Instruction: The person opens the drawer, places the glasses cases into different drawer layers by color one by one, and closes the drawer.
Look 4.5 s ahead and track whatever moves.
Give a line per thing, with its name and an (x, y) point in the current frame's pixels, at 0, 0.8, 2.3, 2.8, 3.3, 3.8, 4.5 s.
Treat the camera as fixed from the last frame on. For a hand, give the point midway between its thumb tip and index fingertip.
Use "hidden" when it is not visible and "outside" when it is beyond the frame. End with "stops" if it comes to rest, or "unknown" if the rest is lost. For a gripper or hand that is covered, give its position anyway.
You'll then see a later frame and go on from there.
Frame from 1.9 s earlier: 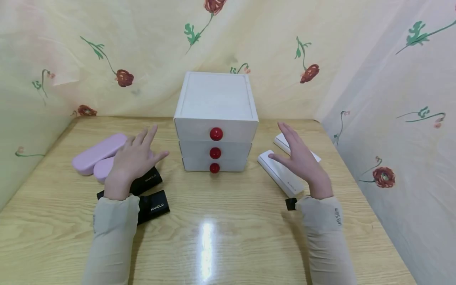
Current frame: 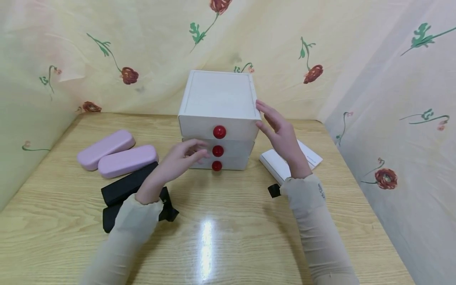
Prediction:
left hand: (214, 149) (227, 141) (228, 137) (228, 137) (229, 136) (230, 135) (231, 140)

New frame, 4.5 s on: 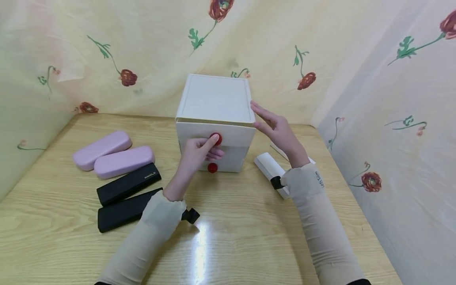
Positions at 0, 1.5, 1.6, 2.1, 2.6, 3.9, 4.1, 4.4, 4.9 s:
white drawer with red knob: (215, 135) (214, 156) (214, 157) (213, 164) (213, 171) (211, 181) stops
left hand: (227, 142) (226, 166) (226, 168) (224, 176) (223, 183) (222, 193) (221, 193) (209, 192) (186, 199)

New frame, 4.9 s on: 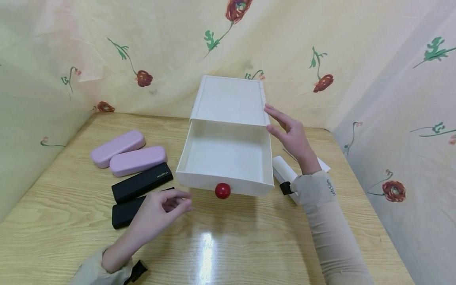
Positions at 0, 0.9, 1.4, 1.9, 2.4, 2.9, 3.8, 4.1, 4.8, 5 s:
black glasses case with gold lettering: (133, 211) (133, 211) (133, 211) (148, 205) (148, 205) (144, 203) (125, 161) (136, 144) (190, 131) (204, 133)
left hand: (199, 201) (173, 198) (166, 202) (160, 207) (159, 209) (154, 205) (127, 164) (136, 148) (185, 132) (198, 130)

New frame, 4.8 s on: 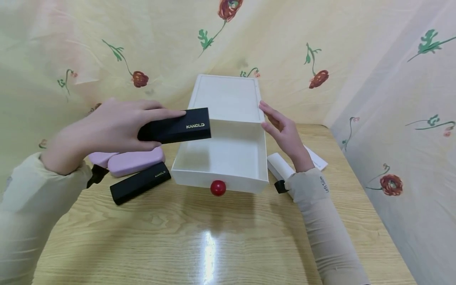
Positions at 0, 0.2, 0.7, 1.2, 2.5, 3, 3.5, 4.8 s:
black glasses case with gold lettering: (171, 127) (185, 127) (216, 132) (225, 142) (222, 150) (224, 141) (225, 136) (223, 137)
left hand: (178, 131) (191, 129) (222, 134) (232, 144) (226, 153) (228, 143) (229, 139) (214, 139)

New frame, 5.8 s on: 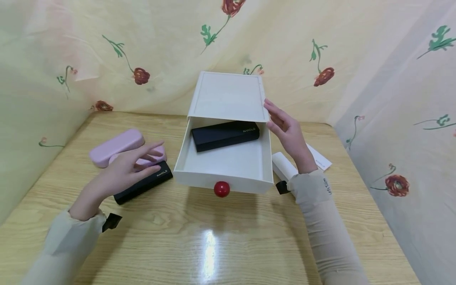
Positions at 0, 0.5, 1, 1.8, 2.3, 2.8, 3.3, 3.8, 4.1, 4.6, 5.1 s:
black glasses case with gold lettering: (142, 184) (142, 184) (143, 181) (143, 181) (142, 176) (135, 159) (131, 148) (136, 140) (147, 140) (180, 142) (211, 145)
left hand: (170, 157) (153, 177) (147, 182) (154, 183) (150, 179) (142, 163) (137, 152) (140, 146) (153, 145) (185, 148) (212, 152)

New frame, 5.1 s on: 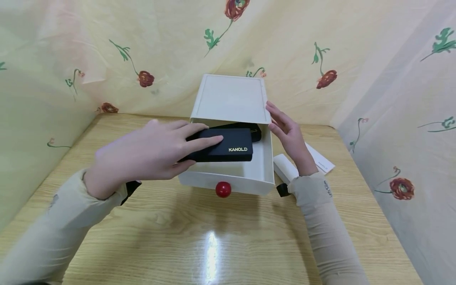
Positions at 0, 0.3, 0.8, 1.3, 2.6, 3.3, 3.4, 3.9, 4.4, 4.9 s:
black glasses case with gold lettering: (212, 146) (223, 148) (230, 154) (231, 157) (228, 157) stops
left hand: (214, 153) (225, 153) (234, 159) (236, 163) (236, 160) (235, 158) (234, 158) (229, 149) (229, 158) (222, 166)

